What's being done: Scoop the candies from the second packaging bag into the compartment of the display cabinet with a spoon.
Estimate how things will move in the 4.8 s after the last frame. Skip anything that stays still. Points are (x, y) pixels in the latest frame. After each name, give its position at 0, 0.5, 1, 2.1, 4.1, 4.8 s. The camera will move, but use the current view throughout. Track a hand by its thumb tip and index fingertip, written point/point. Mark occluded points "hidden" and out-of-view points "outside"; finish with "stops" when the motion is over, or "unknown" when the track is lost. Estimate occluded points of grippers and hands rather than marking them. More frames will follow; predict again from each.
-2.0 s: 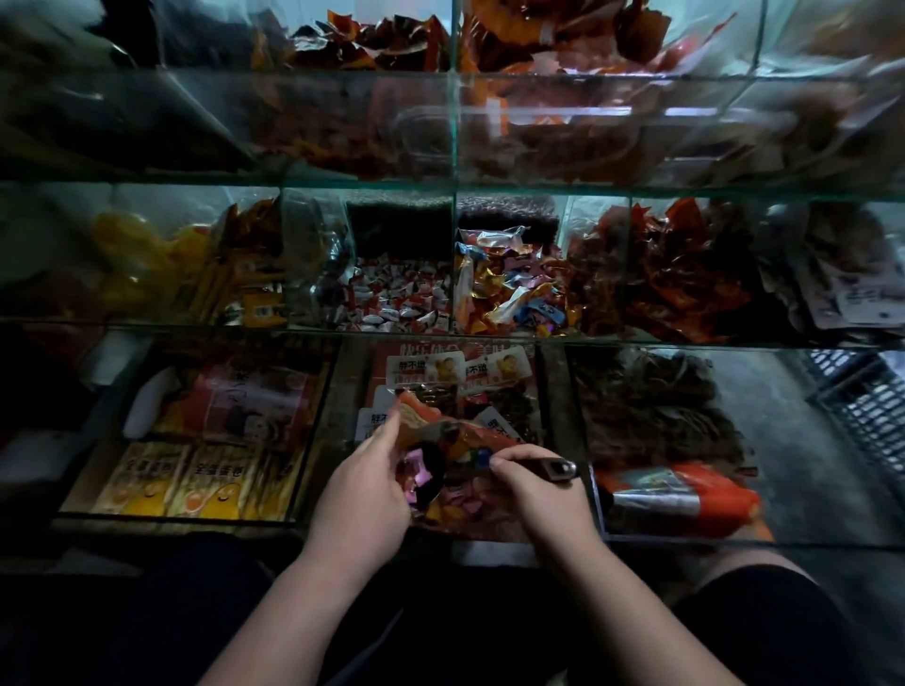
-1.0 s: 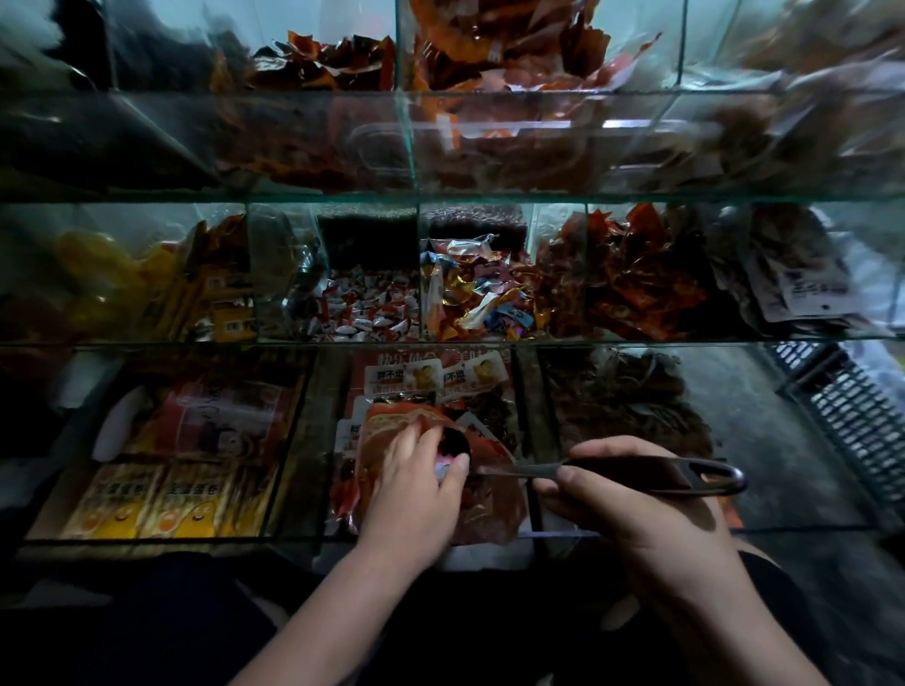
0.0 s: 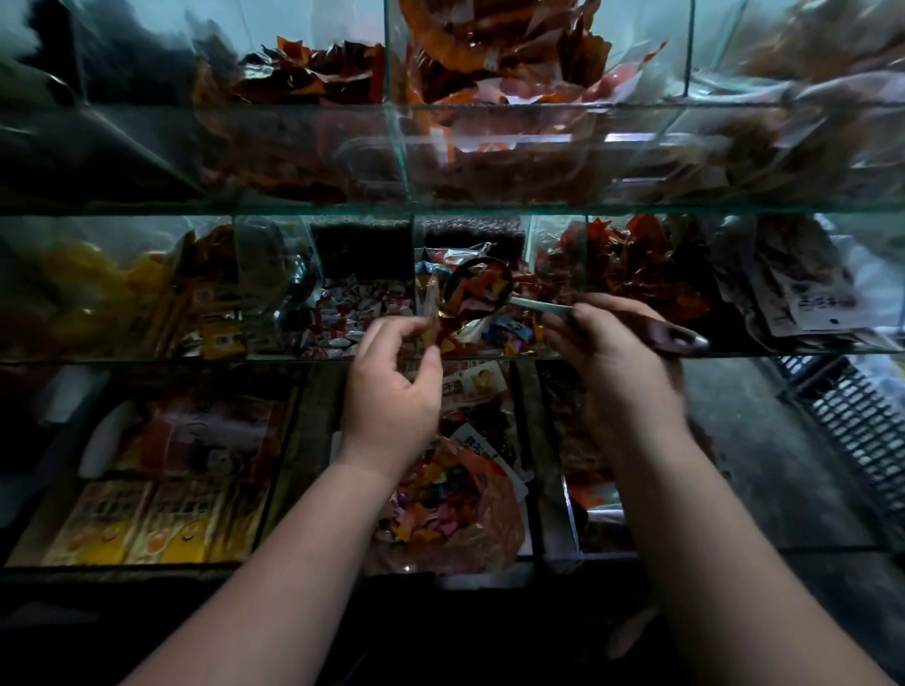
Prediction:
metal spoon with dark handle: (563, 310) (542, 348) (543, 506) (511, 490) (581, 503) (450, 503)
open red and clear candy bag: (444, 504) (444, 504) (444, 513) (435, 514) (445, 515) (417, 509)
left hand: (430, 345)/(430, 323) (444, 366)/(423, 320) (376, 466)/(393, 456) (374, 486)/(381, 444) (374, 458)/(370, 428) (336, 515)/(347, 437)
right hand: (575, 306)/(574, 299) (530, 359)/(525, 359) (523, 505)/(520, 524) (529, 471)/(526, 477) (564, 512)/(566, 538) (452, 508)/(448, 514)

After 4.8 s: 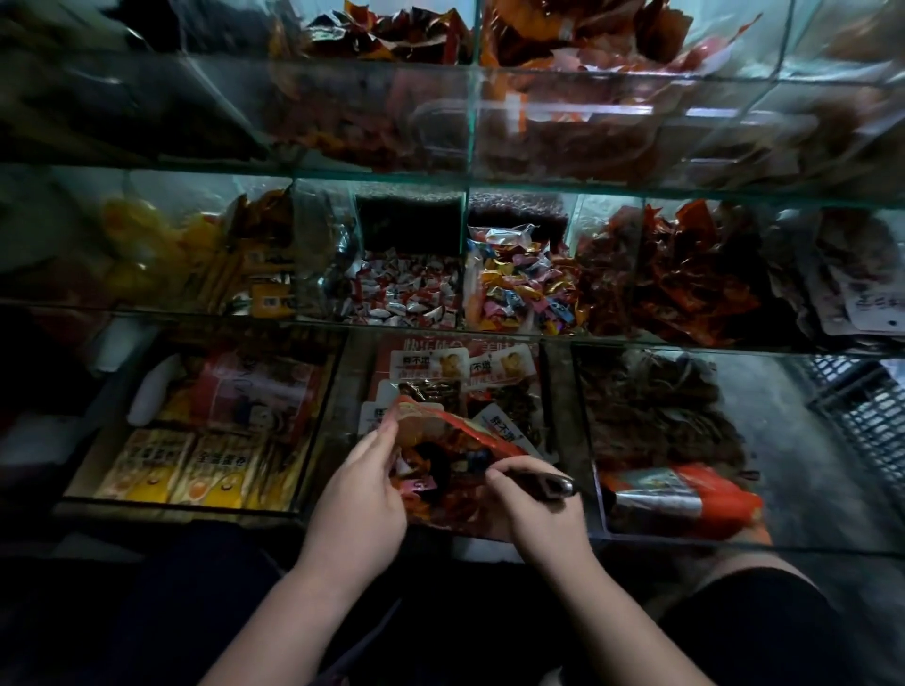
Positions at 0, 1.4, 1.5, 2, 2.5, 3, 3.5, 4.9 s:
metal spoon with dark handle: (488, 471) (575, 478) (594, 478) (703, 425) (580, 297) (675, 417) (463, 469) (672, 456)
open red and clear candy bag: (455, 474) (477, 479) (477, 479) (477, 479) (477, 479) (477, 479) (445, 472) (483, 481)
left hand: (378, 472)/(392, 399) (466, 461)/(466, 409) (481, 451)/(451, 400) (511, 357)/(493, 317) (472, 345)/(467, 311) (494, 353)/(459, 302) (382, 471)/(399, 443) (485, 407)/(479, 384)
right hand: (489, 476)/(486, 481) (579, 465)/(579, 465) (592, 476)/(598, 466) (741, 405)/(715, 409) (575, 309)/(570, 297) (668, 403)/(652, 404) (453, 477)/(454, 481) (667, 465)/(673, 441)

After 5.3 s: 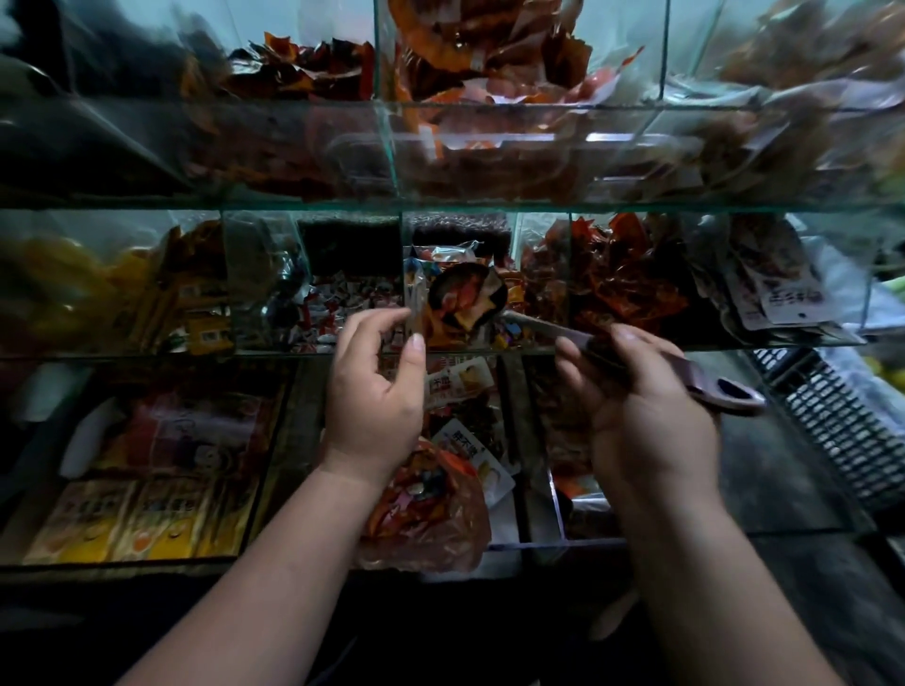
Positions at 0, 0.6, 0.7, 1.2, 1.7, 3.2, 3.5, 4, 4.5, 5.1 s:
metal spoon with dark handle: (580, 339) (519, 366) (539, 380) (478, 496) (408, 514) (586, 436) (598, 329) (510, 290) (556, 420) (407, 495)
open red and clear candy bag: (417, 505) (417, 505) (417, 505) (408, 504) (384, 491) (413, 503) (413, 503) (413, 503) (413, 503) (377, 485)
left hand: (408, 334)/(406, 311) (433, 364)/(409, 316) (437, 366)/(401, 305) (337, 470)/(338, 453) (318, 494)/(326, 429) (433, 389)/(431, 356) (432, 300)/(422, 257) (414, 344)/(406, 304) (413, 409)/(395, 353) (313, 492)/(319, 440)
right hand: (610, 329)/(605, 331) (520, 375)/(514, 362) (533, 377)/(522, 367) (476, 511)/(474, 509) (395, 512)/(391, 520) (587, 438)/(583, 421) (619, 326)/(625, 319) (512, 323)/(502, 304) (543, 457)/(543, 504) (396, 522)/(399, 516)

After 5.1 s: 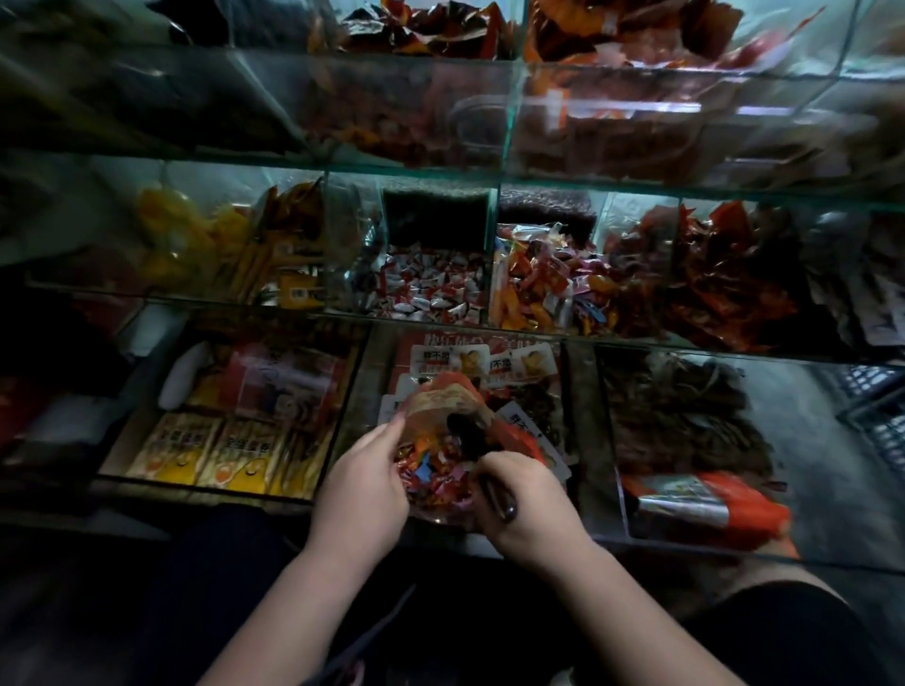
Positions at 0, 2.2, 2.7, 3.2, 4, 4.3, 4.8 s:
metal spoon with dark handle: (481, 467) (660, 294) (635, 334) (676, 497) (498, 473) (521, 484) (544, 493)
open red and clear candy bag: (450, 453) (491, 479) (491, 479) (491, 479) (460, 467) (468, 472) (471, 471)
left hand: (390, 450)/(399, 403) (542, 332)/(515, 275) (527, 342)/(497, 284) (426, 420)/(417, 383) (398, 476)/(407, 404) (391, 481)/(402, 403) (401, 475)/(397, 395)
right hand: (469, 490)/(471, 486) (669, 293)/(668, 286) (620, 346)/(613, 344) (639, 526)/(651, 546) (498, 478)/(493, 478) (524, 482)/(520, 484) (571, 483)/(563, 483)

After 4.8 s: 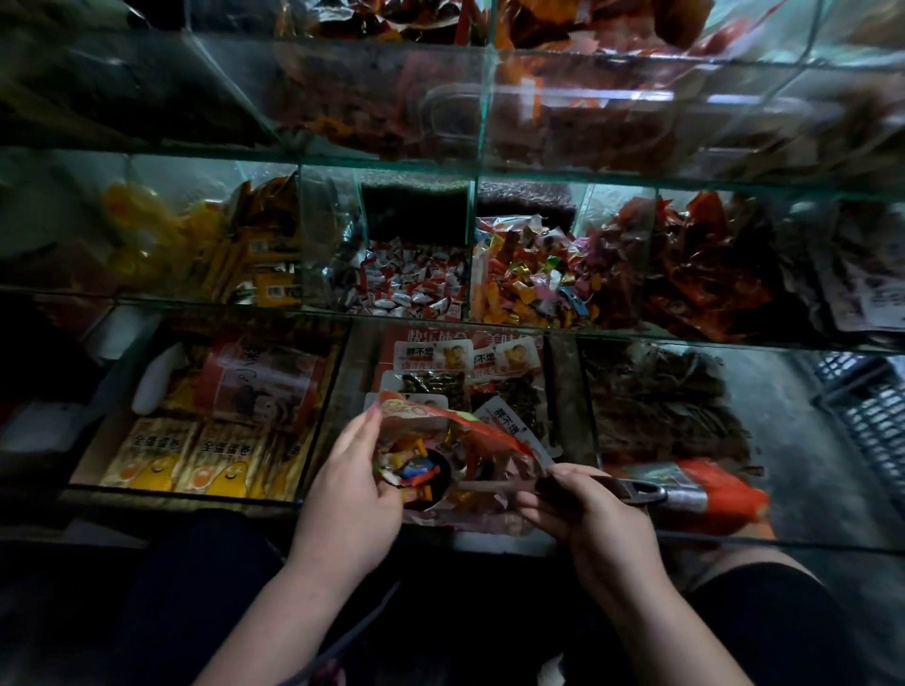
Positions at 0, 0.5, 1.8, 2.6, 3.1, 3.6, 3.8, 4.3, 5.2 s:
metal spoon with dark handle: (526, 487) (613, 485) (580, 314) (481, 475) (475, 471) (539, 478) (584, 480) (630, 486) (561, 288)
open red and clear candy bag: (452, 467) (472, 473) (472, 473) (429, 465) (431, 466) (457, 473) (468, 477) stops
left hand: (382, 474)/(376, 393) (472, 438)/(439, 393) (498, 329)/(484, 295) (368, 474)/(387, 440) (364, 491)/(372, 402) (411, 473)/(436, 434) (455, 460)/(447, 419) (463, 432)/(459, 411) (480, 328)/(456, 275)
right hand: (553, 475)/(545, 476) (613, 500)/(615, 471) (580, 360)/(572, 330) (469, 489)/(492, 475) (473, 469)/(481, 477) (556, 446)/(549, 461) (593, 448)/(584, 458) (604, 494)/(615, 470) (556, 298)/(551, 286)

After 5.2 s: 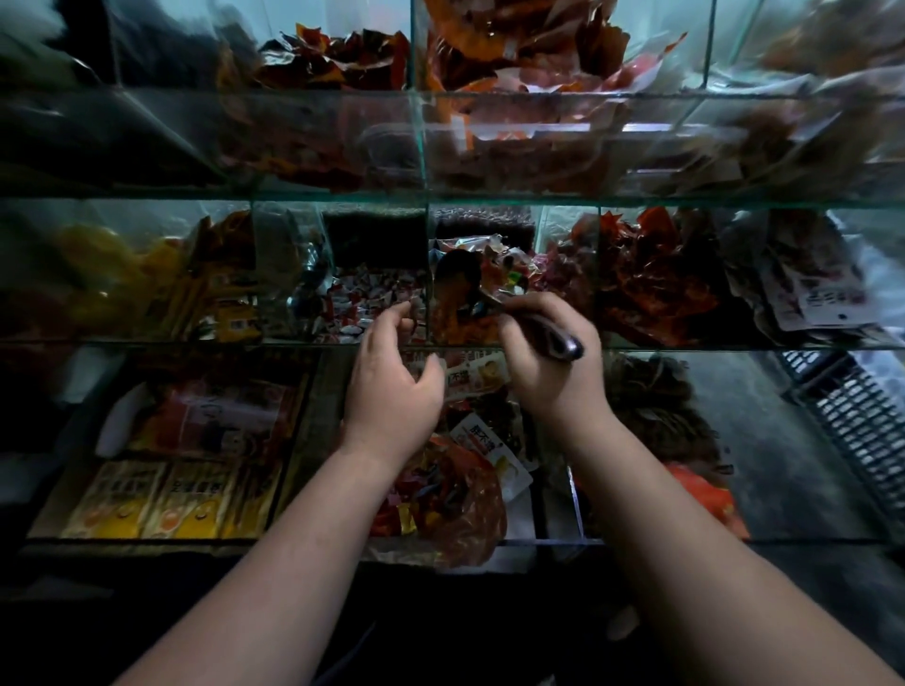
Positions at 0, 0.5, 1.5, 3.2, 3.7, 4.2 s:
metal spoon with dark handle: (509, 308) (584, 410) (396, 509) (618, 373) (539, 315) (516, 519)
open red and clear candy bag: (433, 501) (433, 501) (401, 485) (425, 501) (425, 501) (415, 499)
left hand: (435, 351)/(409, 301) (470, 376)/(413, 286) (323, 508)/(336, 429) (438, 326)/(426, 295) (412, 390)/(414, 382) (343, 490)/(337, 427)
right hand: (505, 318)/(500, 307) (557, 390)/(544, 383) (398, 511)/(391, 515) (644, 365)/(647, 357) (539, 350)/(532, 329) (505, 529)/(496, 518)

